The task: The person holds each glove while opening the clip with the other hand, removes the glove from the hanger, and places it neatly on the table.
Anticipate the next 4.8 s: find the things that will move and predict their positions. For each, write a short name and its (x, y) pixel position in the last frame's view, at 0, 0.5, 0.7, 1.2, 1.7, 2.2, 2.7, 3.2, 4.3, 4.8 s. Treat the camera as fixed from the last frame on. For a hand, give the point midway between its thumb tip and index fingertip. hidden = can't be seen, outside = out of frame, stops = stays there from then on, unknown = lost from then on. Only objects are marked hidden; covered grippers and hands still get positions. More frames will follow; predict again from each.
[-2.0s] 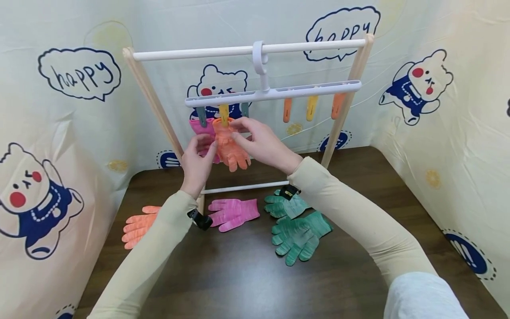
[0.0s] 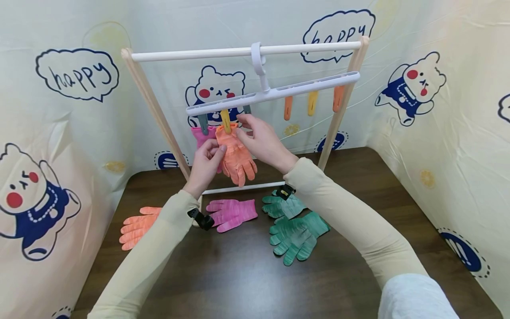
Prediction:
orange knit glove: (235, 156) (235, 159) (235, 161) (235, 161) (236, 170) (229, 186) (222, 194) (220, 197) (191, 223) (175, 242)
left hand: (218, 145) (219, 148) (219, 149) (218, 150) (220, 161) (213, 177) (209, 184) (206, 187) (183, 210) (173, 231)
right hand: (228, 123) (219, 119) (217, 116) (215, 115) (215, 116) (214, 118) (211, 122) (209, 126) (232, 146) (241, 149)

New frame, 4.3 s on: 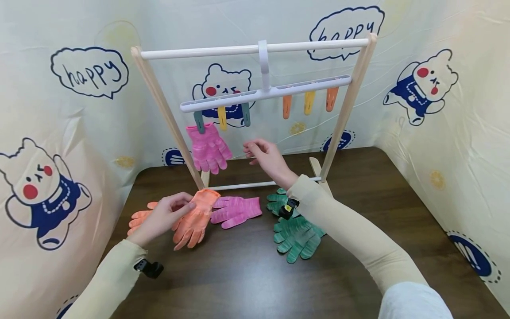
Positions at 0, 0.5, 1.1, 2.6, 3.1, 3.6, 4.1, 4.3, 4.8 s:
orange knit glove: (196, 218) (180, 237) (169, 246) stops
left hand: (188, 206) (178, 226) (169, 235) (172, 238) (176, 228) (181, 195) (182, 166) (182, 158) (180, 142)
right hand: (238, 144) (246, 147) (247, 151) (240, 158) (229, 154) (212, 145) (201, 128) (200, 125) (198, 121)

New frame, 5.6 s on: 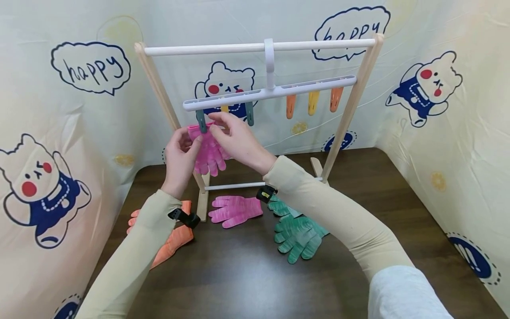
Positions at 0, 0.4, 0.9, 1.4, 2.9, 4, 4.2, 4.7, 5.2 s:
pink knit glove: (208, 151) (209, 155) (208, 160) (208, 159) (207, 168) (204, 179) (204, 183) (208, 192) (216, 211)
left hand: (191, 132) (190, 135) (191, 138) (191, 139) (190, 149) (187, 163) (189, 166) (196, 176) (212, 197)
right hand: (201, 121) (200, 119) (193, 117) (191, 118) (192, 119) (195, 121) (197, 128) (213, 141) (231, 149)

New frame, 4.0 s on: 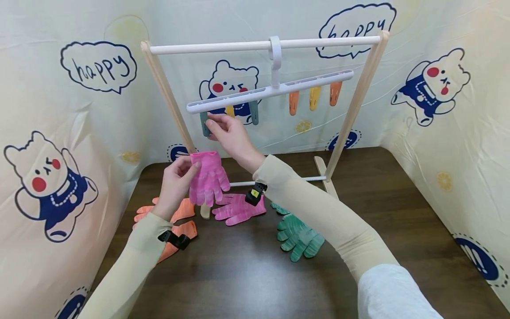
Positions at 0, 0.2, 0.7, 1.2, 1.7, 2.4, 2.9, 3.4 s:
pink knit glove: (208, 177) (208, 180) (212, 190) (220, 209) (230, 229) (234, 238) (242, 237) (243, 240)
left hand: (192, 161) (193, 164) (200, 174) (216, 194) (234, 216) (239, 220) (248, 223) (245, 227)
right hand: (199, 120) (201, 126) (217, 139) (235, 147) (248, 151) (253, 154) (256, 157) (261, 160)

